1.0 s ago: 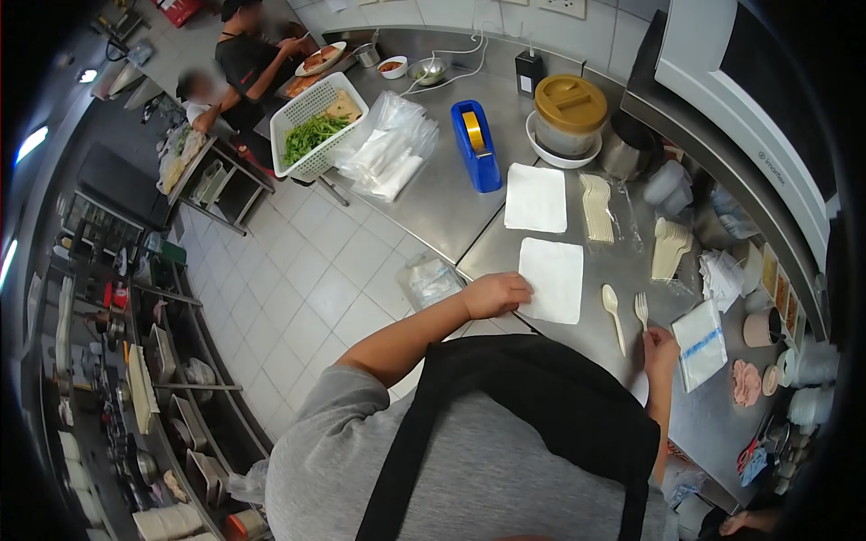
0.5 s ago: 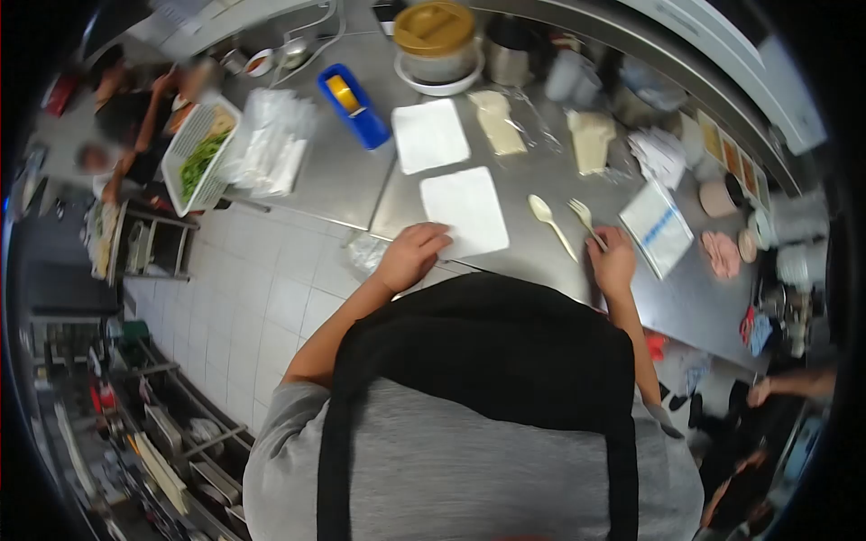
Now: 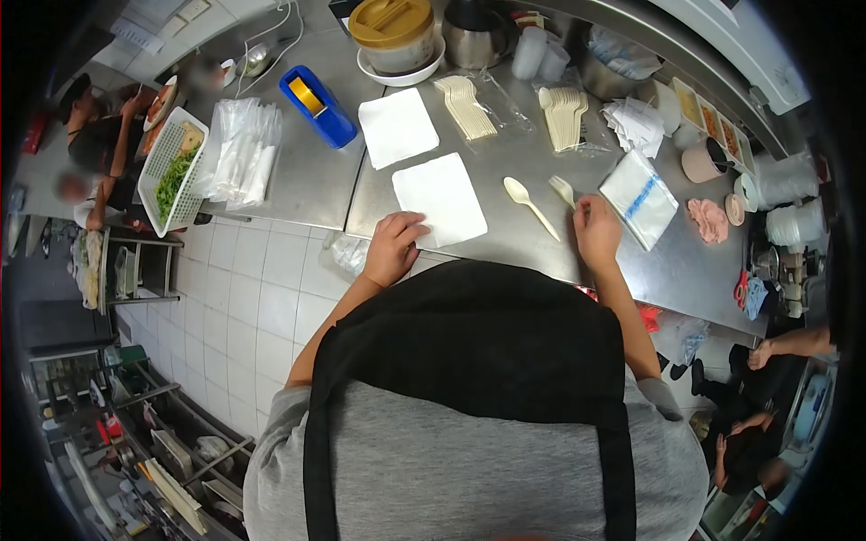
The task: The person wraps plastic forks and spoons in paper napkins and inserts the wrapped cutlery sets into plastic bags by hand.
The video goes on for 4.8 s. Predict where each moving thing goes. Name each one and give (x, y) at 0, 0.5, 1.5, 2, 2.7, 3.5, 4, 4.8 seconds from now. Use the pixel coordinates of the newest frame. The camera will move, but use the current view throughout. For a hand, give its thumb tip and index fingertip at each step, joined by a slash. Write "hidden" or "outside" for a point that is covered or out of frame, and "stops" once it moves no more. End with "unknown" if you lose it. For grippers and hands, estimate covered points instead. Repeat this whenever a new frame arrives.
cream plastic fork: (568, 197) (574, 196) (568, 189) (563, 188) (531, 186) (498, 192) (418, 210) hidden
cream plastic spoon: (529, 206) (529, 206) (529, 206) (529, 206) (529, 206) (496, 189) (415, 208) hidden
white paper napkin: (440, 200) (440, 200) (440, 200) (440, 200) (440, 200) (440, 200) (440, 200) (422, 187)
left hand: (412, 245)/(426, 231) (402, 242)/(416, 233) (401, 247)/(416, 236) (404, 245)/(415, 237) (404, 245)/(418, 235) (411, 250)/(420, 239) (411, 260)/(412, 248) (405, 181)/(398, 176)
right hand: (579, 207)/(582, 202) (582, 207)/(584, 200) (575, 200)/(575, 191) (568, 194)/(574, 187) (536, 198)/(539, 185) (508, 204)/(512, 197) (432, 218)/(432, 206) (443, 188)/(441, 170)

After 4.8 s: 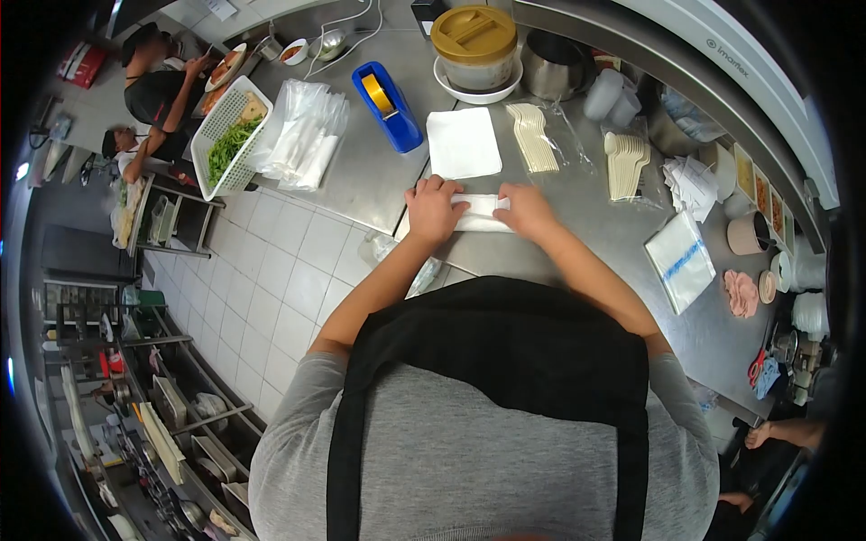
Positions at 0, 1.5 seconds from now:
white paper napkin: (479, 211) (706, 407)
left hand: (463, 202)/(457, 194) (739, 283)/(740, 281)
right hand: (498, 215)/(499, 196) (700, 417)/(704, 405)

